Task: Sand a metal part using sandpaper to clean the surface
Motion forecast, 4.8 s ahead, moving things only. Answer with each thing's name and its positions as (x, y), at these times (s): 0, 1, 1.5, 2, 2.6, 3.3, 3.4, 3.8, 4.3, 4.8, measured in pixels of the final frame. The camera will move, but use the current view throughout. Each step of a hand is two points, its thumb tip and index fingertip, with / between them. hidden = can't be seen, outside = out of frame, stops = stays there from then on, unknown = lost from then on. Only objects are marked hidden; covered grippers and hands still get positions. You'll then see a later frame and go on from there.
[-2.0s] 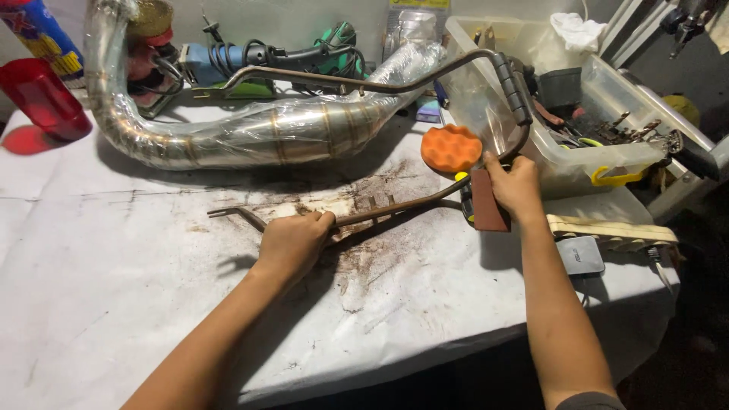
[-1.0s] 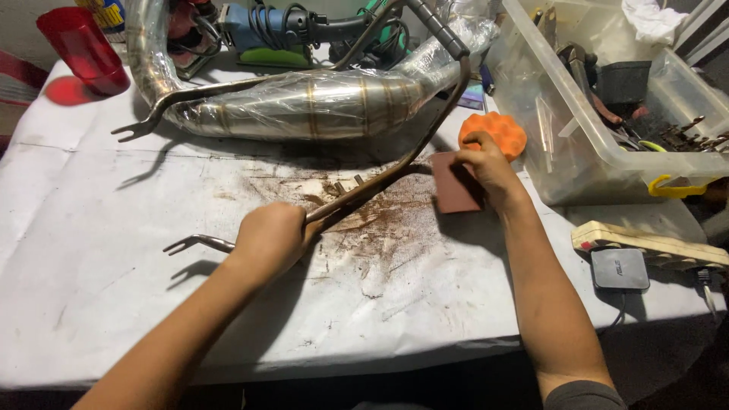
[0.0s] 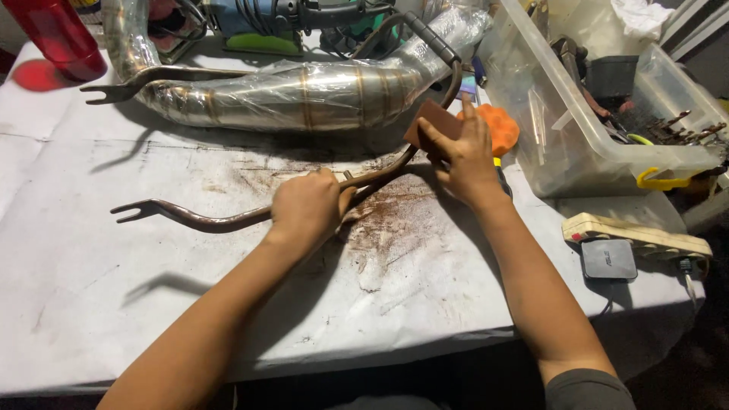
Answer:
reddish-brown sandpaper piece: (432, 126) (396, 157) (424, 122) (408, 135) (435, 111) (422, 120) (443, 106) (434, 112) (397, 151) (417, 125)
left hand: (352, 196)/(322, 189) (342, 193)/(317, 195) (342, 194)/(320, 195) (338, 196)/(319, 197) stops
right hand: (434, 166)/(422, 121) (386, 179)/(383, 158) (415, 143)/(421, 117) (398, 159)/(400, 131) (419, 135)/(430, 106) (409, 141)/(418, 117) (429, 128)/(442, 99) (421, 129)/(435, 100) (391, 175)/(391, 141) (414, 153)/(423, 121)

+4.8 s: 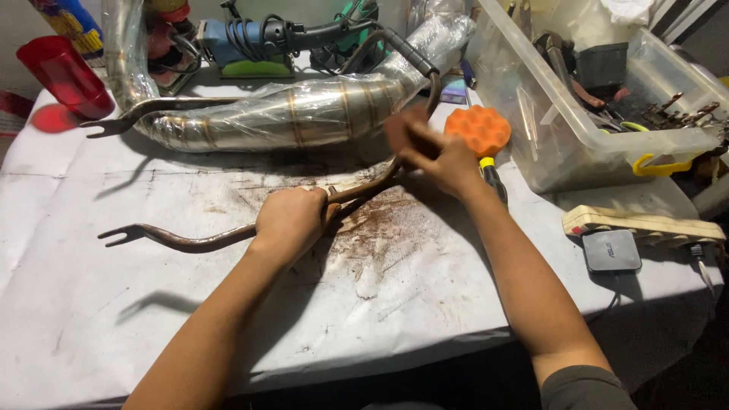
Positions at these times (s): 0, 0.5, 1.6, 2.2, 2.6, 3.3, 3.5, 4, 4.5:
reddish-brown sandpaper piece: (404, 131) (413, 121) (398, 129) (393, 144) (393, 151) (402, 140) (427, 108) (414, 128) (405, 136)
right hand: (404, 158)/(410, 127) (400, 153)/(405, 120) (379, 164)/(378, 124) (364, 190)/(373, 144) (362, 200)/(375, 153) (361, 185)/(381, 136) (384, 145)/(410, 96) (367, 177)/(395, 124) (358, 179)/(388, 130)

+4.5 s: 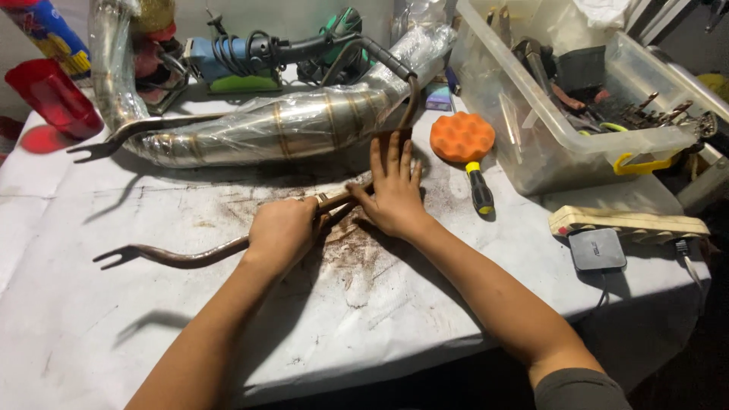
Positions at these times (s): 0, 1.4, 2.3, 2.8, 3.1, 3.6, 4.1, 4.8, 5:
rusty bent metal bar with forked ends: (343, 197) (329, 204) stops
reddish-brown sandpaper piece: (392, 145) (365, 153) (382, 132) (373, 140) (366, 157) (392, 128) (370, 171) (367, 164) (384, 143)
left hand: (315, 221)/(307, 211) (303, 222)/(281, 227) stops
right hand: (346, 188)/(375, 139) (340, 208)/(351, 159) (347, 194)/(369, 137) (350, 194)/(359, 142) (346, 214)/(351, 168) (357, 185)/(376, 138) (339, 235)/(356, 185) (337, 226)/(354, 178) (349, 204)/(371, 152)

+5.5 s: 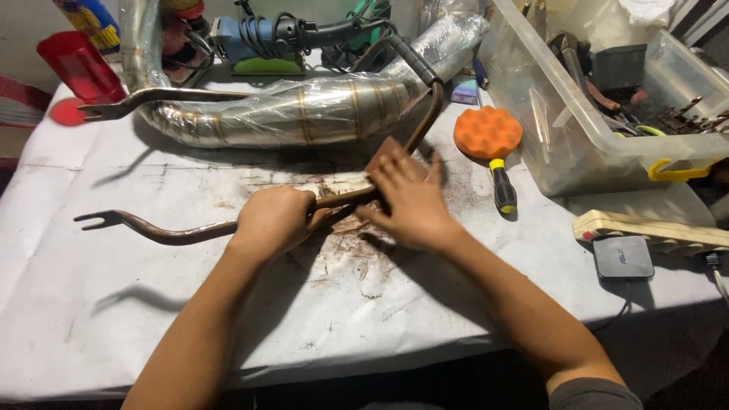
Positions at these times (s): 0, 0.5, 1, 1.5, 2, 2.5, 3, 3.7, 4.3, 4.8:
reddish-brown sandpaper piece: (391, 158) (417, 130) (397, 159) (422, 123) (394, 158) (427, 110) (414, 140) (412, 133) (407, 140) (414, 111)
right hand: (353, 213)/(372, 172) (374, 178)/(396, 141) (351, 211)/(377, 176) (379, 173)/(403, 141) (362, 209)/(379, 168) (378, 163)/(412, 122) (361, 193)/(396, 147) (359, 190)/(395, 141) (355, 203)/(390, 151) (380, 169)/(407, 122)

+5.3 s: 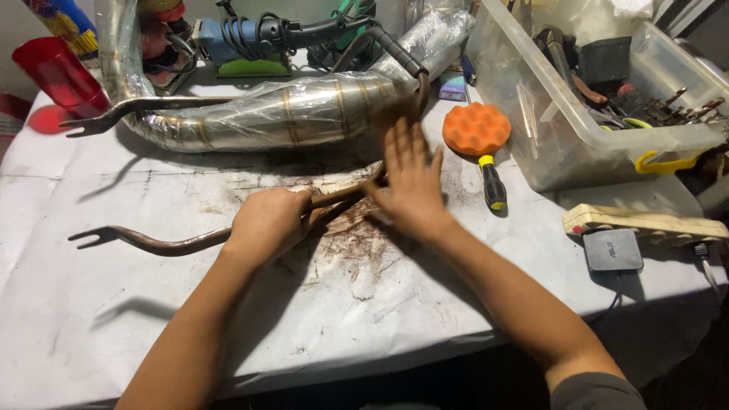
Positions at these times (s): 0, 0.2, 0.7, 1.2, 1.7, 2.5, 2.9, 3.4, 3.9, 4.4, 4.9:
reddish-brown sandpaper piece: (398, 121) (405, 107) (383, 135) (399, 110) (389, 128) (387, 143) (387, 129) (402, 128) (401, 132) (395, 132) (387, 145)
right hand: (360, 180)/(388, 130) (372, 163)/(401, 114) (355, 202)/(375, 151) (363, 171)/(389, 121) (350, 191)/(378, 144) (353, 189)/(384, 144) (352, 186)/(382, 138) (389, 171)/(390, 127) (387, 156)/(394, 130) (386, 160)/(383, 129) (384, 164)/(380, 149)

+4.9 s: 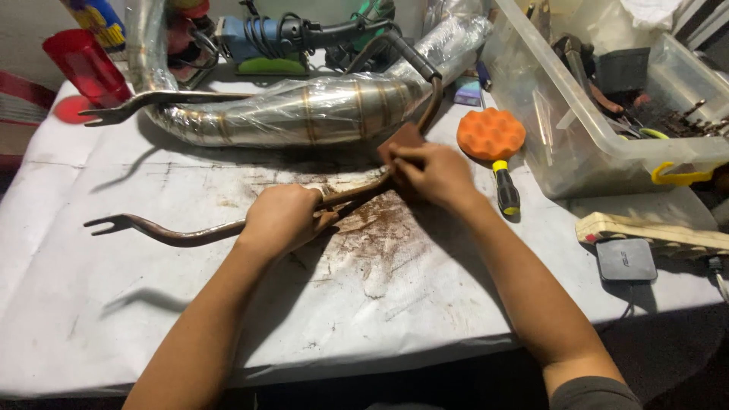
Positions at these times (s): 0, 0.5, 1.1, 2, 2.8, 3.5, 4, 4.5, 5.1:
rusty bent metal bar with forked ends: (354, 194) (353, 193) (354, 195) (355, 193) (354, 195) (355, 195) (354, 196) (354, 193) (373, 188)
reddish-brown sandpaper piece: (401, 146) (388, 172) (399, 156) (402, 150) (390, 169) (398, 158) (390, 168) (418, 146) (344, 204)
right hand: (398, 164)/(394, 150) (382, 182)/(377, 170) (398, 170)/(389, 156) (395, 171)/(388, 156) (380, 187)/(373, 174) (388, 183)/(381, 161) (379, 192)/(372, 171) (413, 180)/(410, 133) (354, 229)/(341, 191)

